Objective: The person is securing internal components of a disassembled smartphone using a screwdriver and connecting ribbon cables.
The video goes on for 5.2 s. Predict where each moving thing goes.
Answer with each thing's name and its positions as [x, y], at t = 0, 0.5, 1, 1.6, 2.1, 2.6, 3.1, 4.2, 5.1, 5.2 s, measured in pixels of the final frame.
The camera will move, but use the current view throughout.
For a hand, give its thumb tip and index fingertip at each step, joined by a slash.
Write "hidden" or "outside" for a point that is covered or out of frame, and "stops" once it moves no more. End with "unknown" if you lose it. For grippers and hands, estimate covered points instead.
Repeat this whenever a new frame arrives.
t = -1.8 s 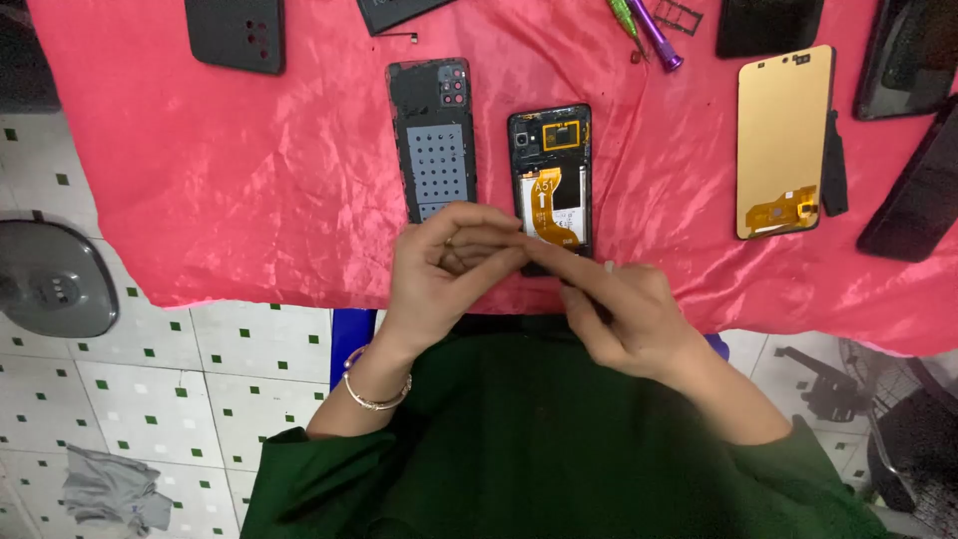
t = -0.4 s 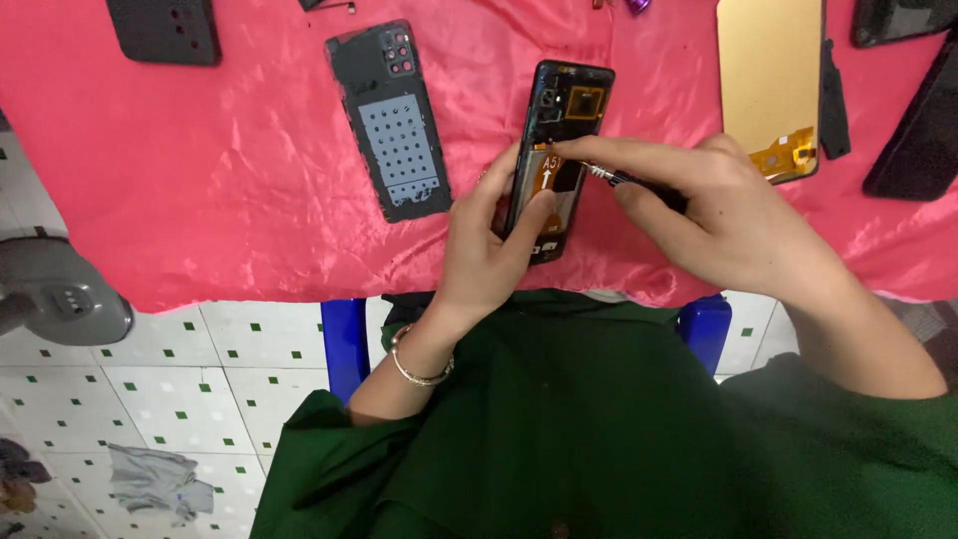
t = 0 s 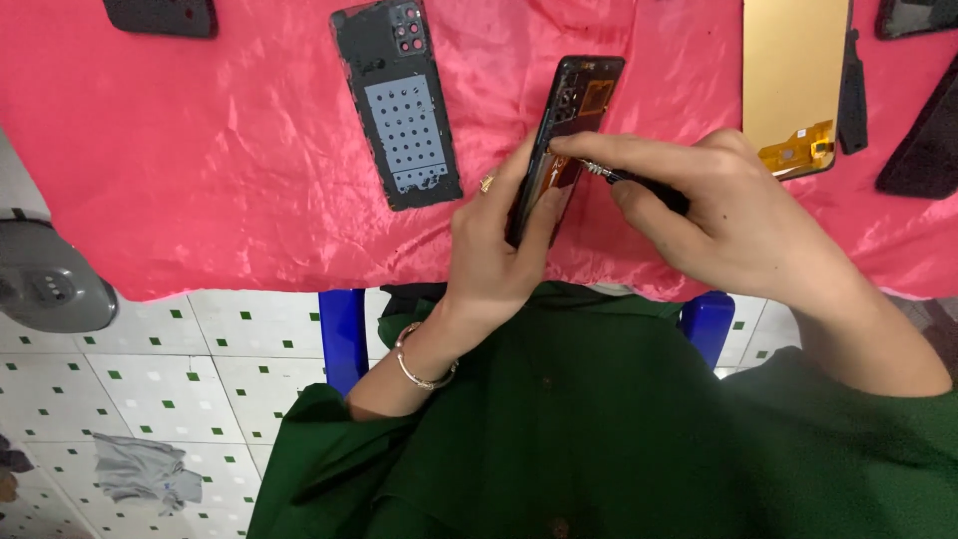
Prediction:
opened smartphone with orange ribbon cable: [566, 154] [563, 151] [561, 153] [558, 150] [554, 150] [557, 152] [560, 150] [559, 148] [570, 136] [571, 135]
black precision screwdriver with silver collar: [636, 183] [626, 186] [616, 175] [618, 164] [613, 166] [625, 176] [624, 172] [621, 172] [633, 182] [627, 180]
left hand: [556, 191]/[544, 127] [548, 191]/[533, 125] [547, 192]/[543, 128] [541, 187]/[540, 121] [535, 187]/[542, 122] [540, 199]/[536, 133] stops
right hand: [619, 187]/[561, 144] [610, 186]/[552, 147] [614, 188]/[580, 142] [599, 185]/[607, 135] [604, 171]/[618, 154] [587, 179]/[615, 170] [609, 190]/[611, 155] [596, 167]/[607, 186] [597, 204]/[612, 168] [611, 187]/[618, 153]

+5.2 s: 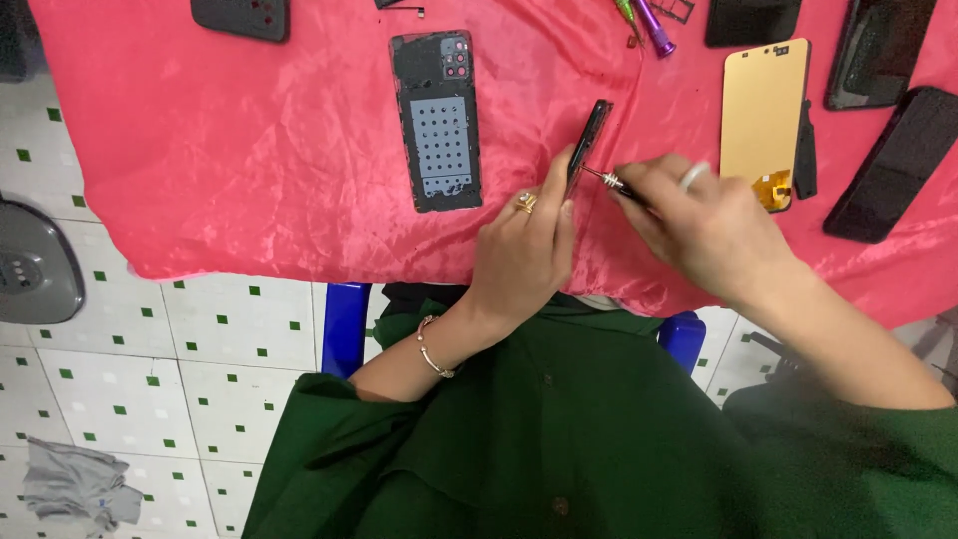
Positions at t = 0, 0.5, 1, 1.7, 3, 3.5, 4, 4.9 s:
opened smartphone with orange ribbon cable: [582, 157] [588, 153] [569, 162] [554, 173] stops
black precision screwdriver with silver collar: [633, 193] [640, 187] [611, 171] [647, 179] [614, 258] [615, 255] [616, 259] [659, 208]
left hand: [564, 206]/[567, 151] [564, 207]/[573, 156] [554, 196]/[536, 137] [430, 106]/[424, 90] [545, 211]/[546, 211] [555, 216]/[557, 216] [568, 227]/[566, 221] [581, 211]/[586, 201]
right hand: [620, 198]/[627, 170] [622, 201]/[607, 196] [587, 170]/[584, 173] [633, 179]/[627, 161] [601, 255]/[594, 233] [602, 249]/[606, 228] [610, 246]/[609, 228] [621, 249]/[595, 208]

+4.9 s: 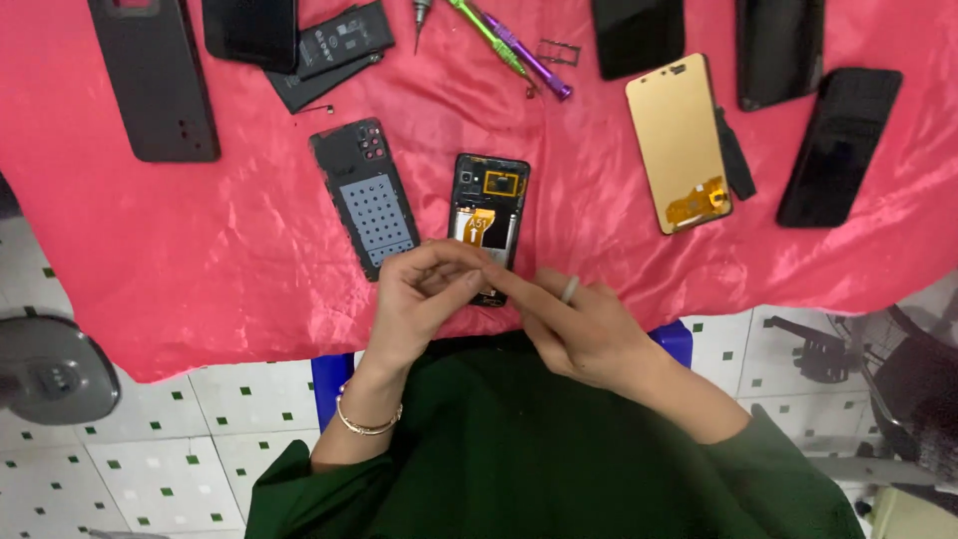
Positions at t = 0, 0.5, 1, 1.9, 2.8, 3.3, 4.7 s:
opened smartphone with orange ribbon cable: [485, 226] [488, 225] [483, 247] [480, 278] [476, 301] [483, 306] [434, 302]
black precision screwdriver with silver collar: [557, 259] [580, 230] [585, 232] [584, 262] [582, 286] [584, 283] [552, 224]
left hand: [484, 274]/[487, 264] [507, 215]/[442, 161] [509, 215]/[483, 170] [479, 246]/[490, 215] [465, 279]/[462, 236] [476, 284]/[480, 251] [399, 322]/[391, 260]
right hand: [529, 303]/[491, 273] [566, 228]/[547, 192] [564, 226]/[543, 192] [580, 269]/[551, 238] [569, 289]/[542, 247] [569, 286]/[544, 242] [534, 217]/[504, 182]

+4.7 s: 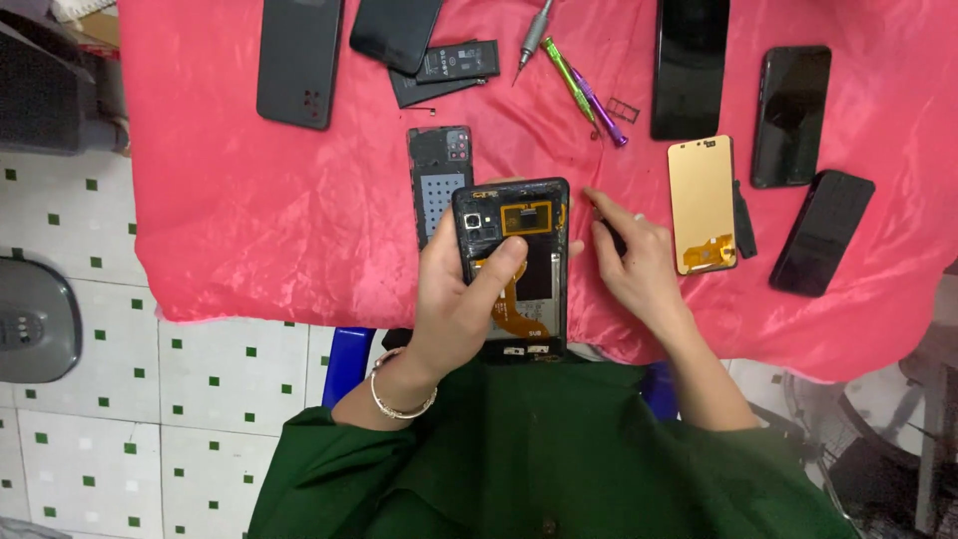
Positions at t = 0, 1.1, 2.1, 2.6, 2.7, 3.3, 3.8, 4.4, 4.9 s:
opened smartphone with orange ribbon cable: [513, 269] [366, 249] [365, 252] [487, 246] [524, 246] [648, 224] [675, 227] [650, 216] [591, 53]
black precision screwdriver with silver collar: [611, 232] [478, 209] [493, 197] [586, 185] [631, 173] [759, 154] [791, 167] [779, 150] [743, 54]
left hand: [540, 240]/[537, 198] [367, 214]/[365, 181] [356, 221]/[368, 195] [477, 203]/[468, 109] [518, 205]/[503, 86] [650, 201]/[645, 78] [688, 187]/[703, 65] [656, 154]/[658, 48] outside
right hand: [595, 225]/[579, 191] [474, 207]/[443, 185] [480, 196]/[467, 173] [541, 207]/[552, 193] [590, 191]/[599, 183] [733, 170]/[707, 168] [763, 181]/[753, 185] [758, 157]/[730, 163] [709, 70]/[696, 69]

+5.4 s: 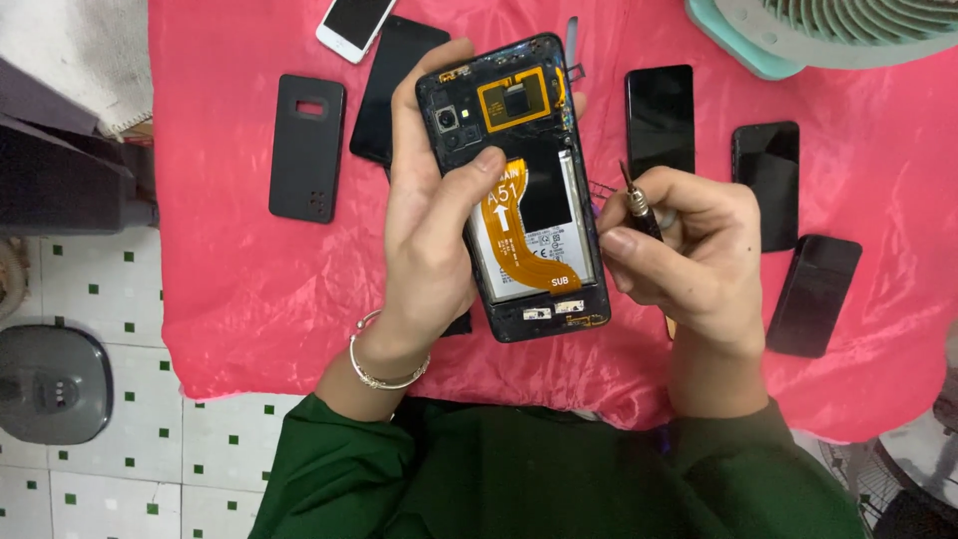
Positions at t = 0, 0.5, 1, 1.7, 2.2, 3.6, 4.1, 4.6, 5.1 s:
opened smartphone with orange ribbon cable: [513, 189] [508, 187] [533, 231] [542, 303] [538, 299] [357, 342] [356, 354] [397, 357] [420, 356]
black precision screwdriver with silver collar: [642, 214] [635, 216] [649, 247] [660, 286] [650, 276] [453, 260] [459, 257] [483, 286] [511, 305]
left hand: [499, 149]/[465, 56] [490, 154]/[460, 58] [520, 206]/[494, 99] [532, 312]/[498, 224] [534, 334]/[486, 258] [352, 323]/[339, 272] [354, 335]/[339, 279] [394, 341]/[388, 290] [416, 339]/[415, 290]
right hand: [603, 226]/[614, 235] [603, 230]/[608, 236] [611, 261]/[623, 265] [625, 306]/[640, 304] [612, 291]/[616, 289] [447, 270]/[441, 255] [434, 272]/[434, 262] [454, 298]/[457, 297] [477, 297]/[478, 297]

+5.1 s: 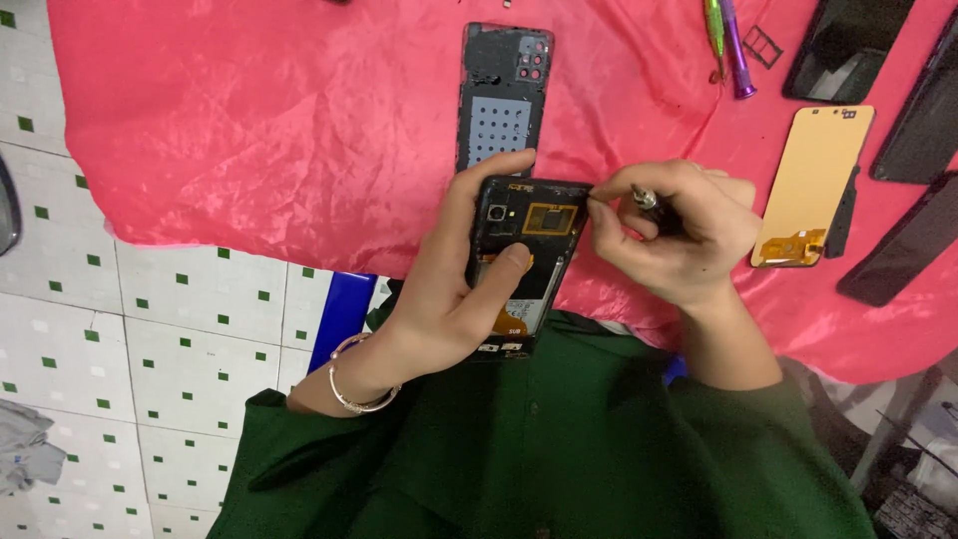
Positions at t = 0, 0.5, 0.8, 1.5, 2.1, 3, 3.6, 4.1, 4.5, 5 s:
opened smartphone with orange ribbon cable: [522, 266] [546, 267] [559, 270] [563, 270] [566, 274] [566, 267] [568, 268] [570, 252] [566, 266] [569, 268]
black precision screwdriver with silver collar: [657, 210] [677, 194] [696, 215] [696, 208] [686, 172] [693, 238] [692, 241] [683, 237] [682, 239] [679, 246]
left hand: [522, 241]/[524, 160] [545, 240]/[545, 159] [562, 251]/[557, 171] [566, 259]/[567, 180] [565, 251]/[567, 177] [569, 248]/[564, 177] [568, 253]/[564, 181] [568, 261]/[565, 196] [568, 257]/[559, 190] [570, 266]/[555, 204]
right hand: [598, 187]/[606, 187] [615, 183]/[628, 181] [630, 190]/[643, 194] [631, 198]/[652, 202] [631, 192]/[635, 191] [667, 234]/[674, 207] [667, 234]/[674, 208] [670, 236]/[675, 212] [673, 244]/[675, 222] [682, 249]/[674, 218]

